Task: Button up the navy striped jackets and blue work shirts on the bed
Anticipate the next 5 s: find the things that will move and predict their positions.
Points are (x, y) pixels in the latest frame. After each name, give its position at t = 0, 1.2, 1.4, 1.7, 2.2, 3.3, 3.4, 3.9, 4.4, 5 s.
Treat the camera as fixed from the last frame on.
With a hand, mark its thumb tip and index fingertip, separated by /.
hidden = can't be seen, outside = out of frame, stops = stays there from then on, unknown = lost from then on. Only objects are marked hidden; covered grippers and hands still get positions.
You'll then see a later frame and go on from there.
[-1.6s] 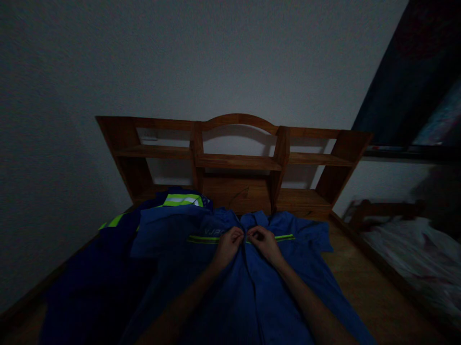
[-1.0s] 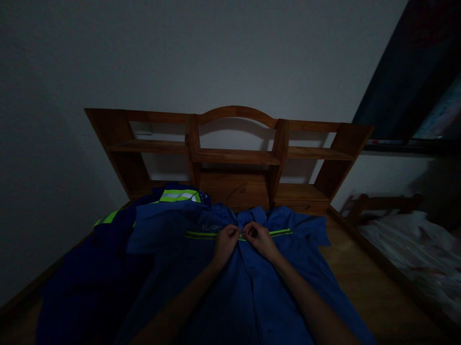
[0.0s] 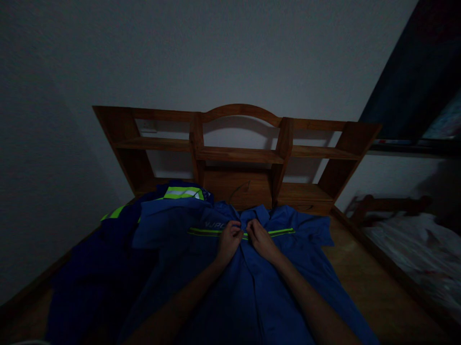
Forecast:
blue short-sleeved work shirt: (248, 273) (248, 273) (247, 274) (245, 271) (245, 267) (248, 260) (248, 260) (249, 252) stops
left hand: (243, 232)/(242, 225) (245, 233)/(246, 228) (244, 234)/(246, 229) (227, 212)/(230, 206) (206, 202)/(206, 199) (214, 200)/(216, 188) (229, 214)/(229, 199) (234, 187)/(235, 175) (242, 239)/(239, 236) (245, 237)/(244, 236)
right hand: (250, 229)/(248, 230) (251, 228)/(250, 230) (250, 229)/(249, 231) (274, 210)/(272, 208) (282, 218)/(279, 203) unknown

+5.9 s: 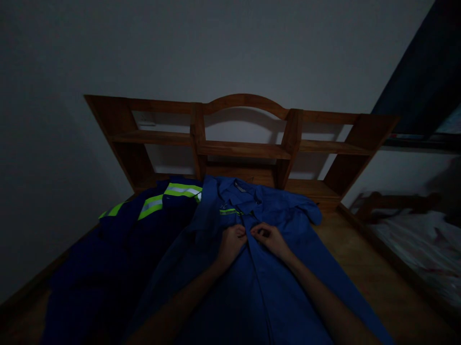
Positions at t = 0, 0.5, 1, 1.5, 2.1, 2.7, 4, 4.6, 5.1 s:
blue short-sleeved work shirt: (251, 249) (252, 251) (254, 251) (253, 252) (252, 253) (252, 254) (253, 251) (256, 254) (258, 280)
left hand: (249, 236)/(249, 235) (249, 230)/(249, 231) (252, 231)/(248, 231) (250, 233)/(246, 228) (252, 234)/(250, 227) (255, 237)/(252, 229) (256, 211)/(251, 203) (248, 213)/(251, 203) (256, 296)/(264, 284)
right hand: (254, 234)/(252, 232) (252, 234)/(252, 232) (254, 234)/(254, 231) (254, 234)/(254, 231) (257, 231)/(256, 234) (258, 230)/(257, 236) (260, 229)/(258, 233) (271, 225)/(266, 226) (285, 295)/(273, 291)

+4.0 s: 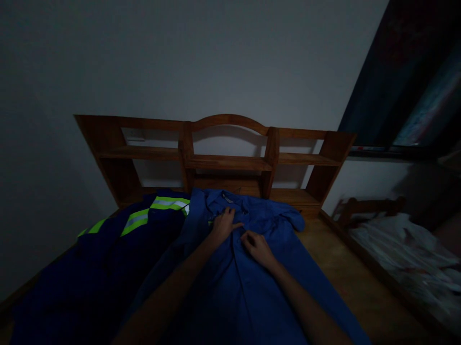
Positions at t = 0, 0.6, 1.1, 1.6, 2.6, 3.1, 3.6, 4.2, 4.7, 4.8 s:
blue short-sleeved work shirt: (238, 261) (240, 263) (241, 288) (242, 276) (240, 283) stops
left hand: (241, 220)/(236, 212) (232, 223)/(235, 213) (238, 304)/(246, 291) (240, 291)/(245, 288) (237, 286)/(242, 285) (242, 286)/(243, 288) (238, 287)/(237, 287) (239, 286)/(235, 279) (245, 289)/(238, 279) (245, 290)/(239, 280)
right hand: (244, 238)/(242, 242) (254, 233)/(250, 235) (266, 300)/(254, 298) (264, 300)/(249, 291) (250, 288)/(247, 284) (250, 290)/(246, 287) (249, 291)/(245, 285) (250, 287)/(248, 288) stops

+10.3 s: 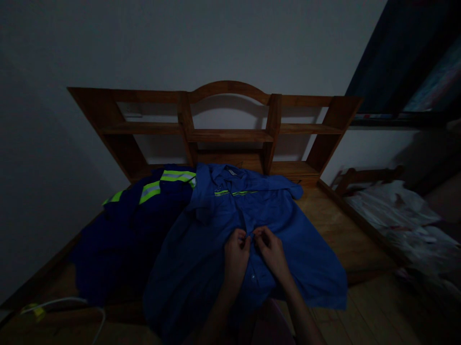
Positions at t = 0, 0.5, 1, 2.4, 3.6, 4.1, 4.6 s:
blue short-sleeved work shirt: (247, 235) (246, 235) (245, 239) (242, 229) (246, 230) (243, 230) (242, 226)
left hand: (249, 237)/(248, 236) (248, 237)/(248, 236) (249, 266)/(251, 263) (169, 207)/(164, 206) (252, 239)/(254, 237) (248, 239)/(251, 239) (248, 237)/(251, 236)
right hand: (259, 237)/(255, 234) (259, 236)/(255, 234) (273, 270)/(268, 270) (302, 203)/(305, 197) (271, 238)/(264, 233) (259, 240)/(252, 236) (259, 238)/(254, 234)

